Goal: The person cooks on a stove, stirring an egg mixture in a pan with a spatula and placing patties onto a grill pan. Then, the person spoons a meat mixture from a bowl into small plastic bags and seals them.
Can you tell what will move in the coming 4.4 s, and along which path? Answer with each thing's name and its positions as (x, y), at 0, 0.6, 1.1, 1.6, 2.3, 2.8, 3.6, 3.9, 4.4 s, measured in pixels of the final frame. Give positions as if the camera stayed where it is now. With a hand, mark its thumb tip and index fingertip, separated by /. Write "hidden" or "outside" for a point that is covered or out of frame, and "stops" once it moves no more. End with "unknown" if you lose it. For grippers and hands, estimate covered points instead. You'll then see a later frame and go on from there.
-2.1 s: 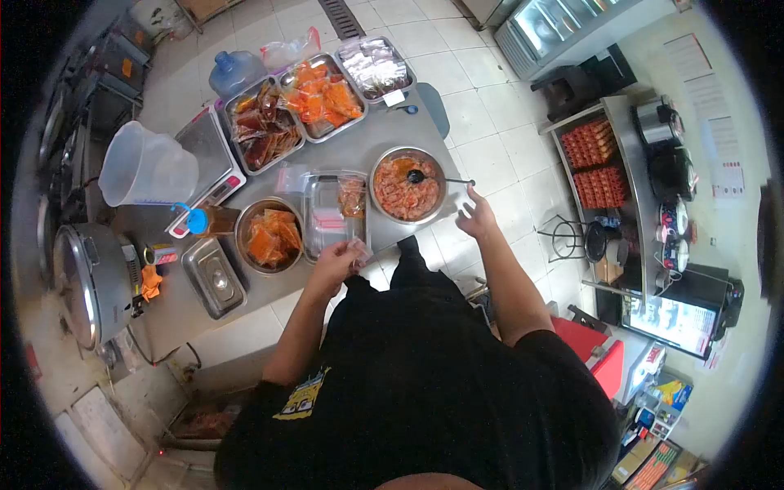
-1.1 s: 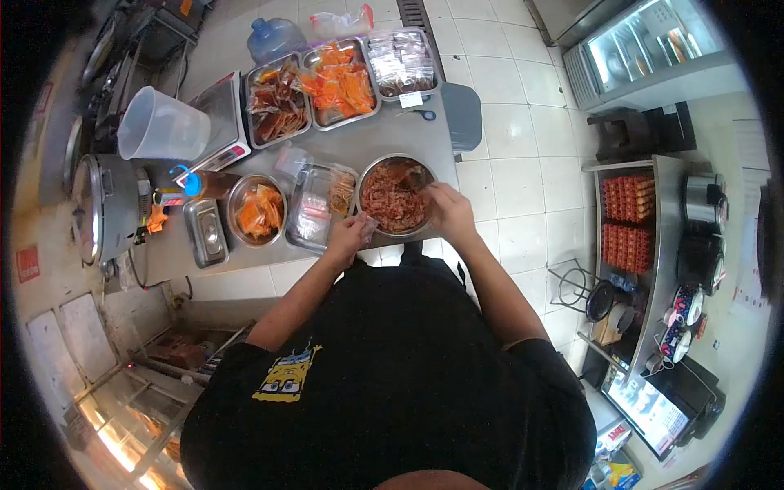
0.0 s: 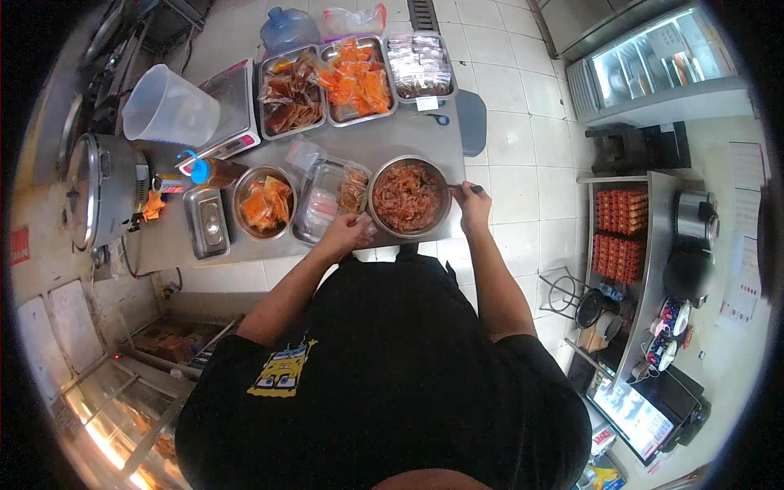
black long-handled spoon: (448, 186) (444, 183) (449, 189) (456, 192) (464, 204) (455, 200) (430, 202) (435, 204) (436, 201)
small clear zip bag: (366, 229) (369, 221) (368, 234) (367, 210) (404, 188) (419, 187) (405, 178) stops
left hand: (368, 216)/(371, 223) (373, 211)/(375, 218) (369, 227)/(373, 228) (368, 207)/(369, 199) (402, 189)/(404, 178) (409, 184)/(420, 173) (393, 181)/(402, 159) stops
right hand: (465, 183)/(461, 182) (454, 180)/(451, 179) (464, 189)/(462, 188) (476, 196)/(474, 194) (485, 211)/(482, 207) (481, 216)/(480, 210) (459, 239)/(454, 236) (464, 240)/(459, 239) (471, 237)/(465, 238)

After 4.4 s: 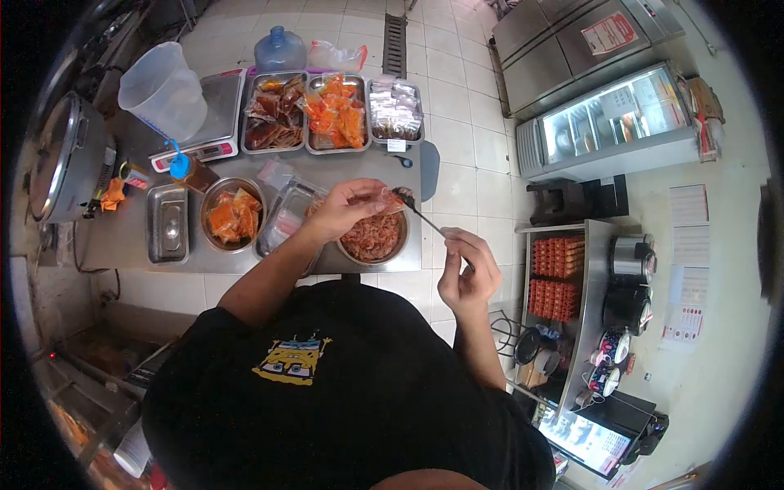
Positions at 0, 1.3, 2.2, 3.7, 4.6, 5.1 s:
black long-handled spoon: (424, 218) (404, 229) stops
small clear zip bag: (388, 201) (344, 232) (251, 278) (274, 285) (192, 304) (204, 298)
left hand: (382, 205)/(386, 188) (335, 240)/(338, 220) (242, 280)/(240, 268) (253, 286)/(256, 275) (172, 312)/(170, 305) (196, 300)/(193, 295)
right hand: (456, 245)/(454, 243) (359, 236)/(348, 233) (260, 278)/(268, 277) (290, 266)/(289, 266) (218, 300)/(215, 295) (215, 297)/(213, 294)

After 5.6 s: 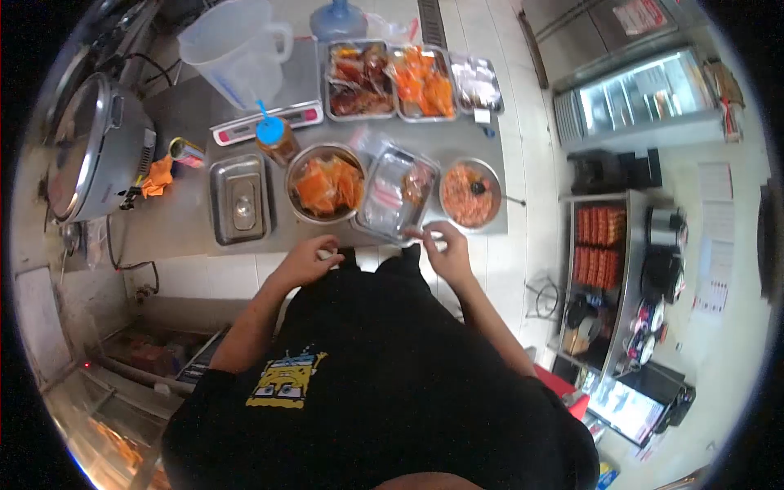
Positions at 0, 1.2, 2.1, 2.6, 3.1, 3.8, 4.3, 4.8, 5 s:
small clear zip bag: (413, 234) (411, 185) hidden hidden hidden hidden hidden hidden hidden
small clear zip bag: hidden hidden (388, 200) (360, 254) (359, 244) (358, 262) (356, 261) (377, 248) (386, 237)
left hand: (341, 262)/(335, 245) (306, 318)/(304, 322) (293, 316)/(291, 317) (349, 267)/(352, 252) (340, 265)/(338, 259) (356, 269)/(354, 271) (353, 266)/(341, 267) (379, 257)/(367, 253) (382, 237)/(370, 236)
right hand: (426, 235)/(427, 233) (421, 183)/(423, 178) (390, 210)/(390, 208) (365, 261)/(373, 258) (379, 253)/(382, 249) (363, 276)/(365, 271) (367, 259)/(360, 244) (381, 247)/(383, 239) (397, 236)/(406, 232)

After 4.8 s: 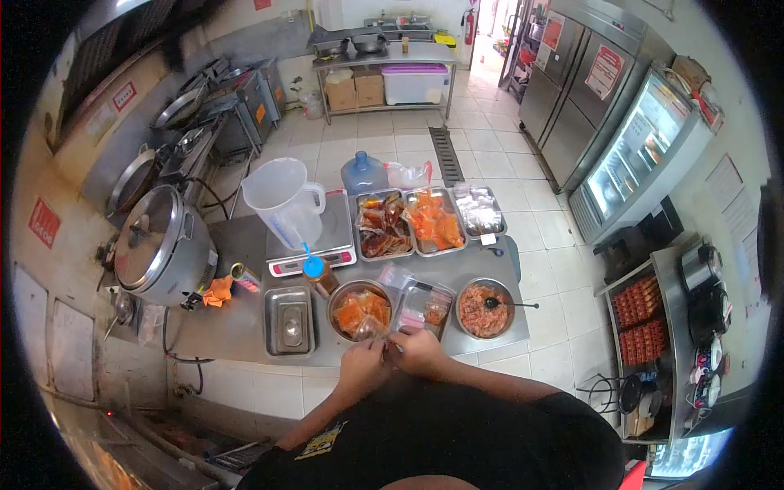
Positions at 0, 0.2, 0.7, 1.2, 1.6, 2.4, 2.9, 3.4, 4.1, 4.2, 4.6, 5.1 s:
small clear zip bag: (390, 348) (397, 340) (438, 327) (484, 304) (527, 303) (570, 337) (541, 322) (500, 319) (492, 317) (497, 321) (491, 323) (461, 314)
left hand: (391, 354)/(382, 352) (394, 341)/(386, 340) (427, 314)/(427, 321) (479, 303)/(477, 300) (520, 301)/(519, 299) (586, 325)/(572, 333) (543, 312)/(544, 316) (500, 314)/(501, 312) (493, 323)/(494, 310) (497, 326)/(499, 312) (494, 331)/(493, 315) (468, 313)/(461, 304)
right hand: (392, 347)/(393, 341) (405, 339)/(411, 335) (443, 315)/(440, 317) (490, 318)/(488, 315) (534, 304)/(535, 296) (570, 349)/(568, 345) (547, 336)/(548, 332) (540, 302)/(548, 311) (522, 293)/(522, 287) (520, 295)/(521, 291) (527, 298)/(527, 298) (532, 302)/(533, 301)

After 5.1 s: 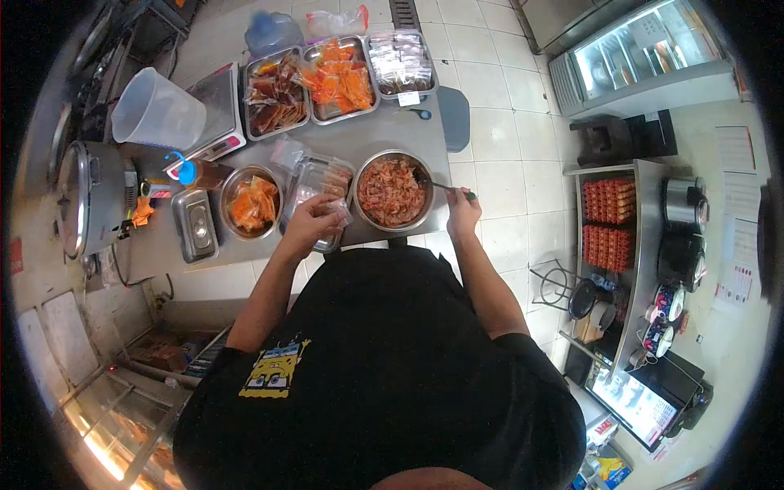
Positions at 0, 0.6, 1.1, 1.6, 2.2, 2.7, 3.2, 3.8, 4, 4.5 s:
black long-handled spoon: (443, 186) (445, 185) (443, 186) (442, 179) (416, 176) (411, 178) (419, 176) (446, 162) (472, 157) (449, 185)
small clear zip bag: (337, 214) (359, 195) (381, 184) (397, 181) (389, 156) (379, 144) (380, 139) (384, 136) (385, 140) (394, 161)
left hand: (343, 214)/(340, 198) (362, 197)/(363, 184) (376, 185)/(382, 173) (388, 183)/(396, 172) (381, 162)/(391, 142) (382, 155)/(388, 138) (382, 152)/(387, 127) (388, 149)/(391, 123) (388, 150)/(389, 127) (388, 170)/(392, 151)
right hand: (458, 189)/(461, 187) (461, 187)/(464, 186) (465, 185)/(467, 184) (461, 178)/(463, 175) (443, 200)/(443, 198) (439, 209)/(441, 216) (455, 212)/(459, 221) (488, 192)/(494, 194) (513, 175)/(515, 173) (478, 189)/(480, 187)

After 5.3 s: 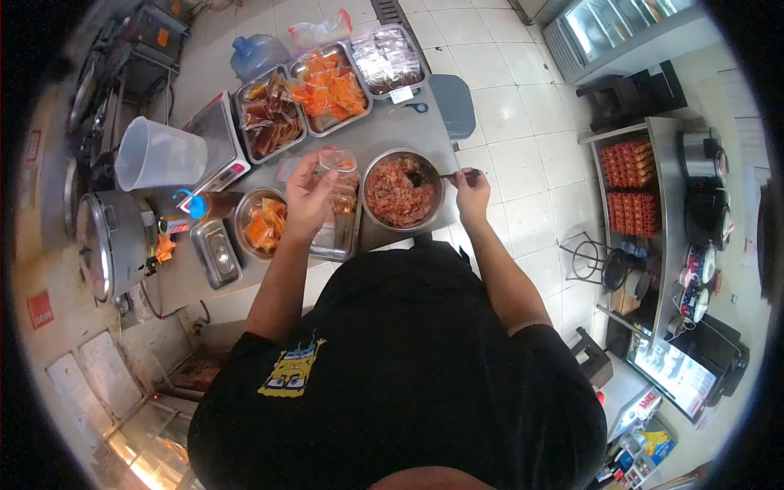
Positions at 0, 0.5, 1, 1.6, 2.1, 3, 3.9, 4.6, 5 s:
small clear zip bag: (337, 162) (327, 158) (328, 157) (389, 207) (383, 245) (328, 243) (324, 224) (309, 261) (329, 227)
left hand: (336, 173)/(332, 153) (320, 165)/(322, 144) (316, 156)/(320, 144) (375, 216)/(379, 193) (368, 253)/(379, 232) (328, 242)/(324, 233) (305, 218)/(309, 214) (305, 264)/(304, 256) (315, 240)/(314, 234)
right hand: (458, 172)/(460, 171) (457, 173)/(458, 172) (473, 174)/(475, 173) (421, 209)/(415, 198) (396, 244)/(398, 245) (340, 238)/(346, 231) (337, 212)/(336, 208) (315, 259)/(315, 255) (331, 231)/(335, 228)

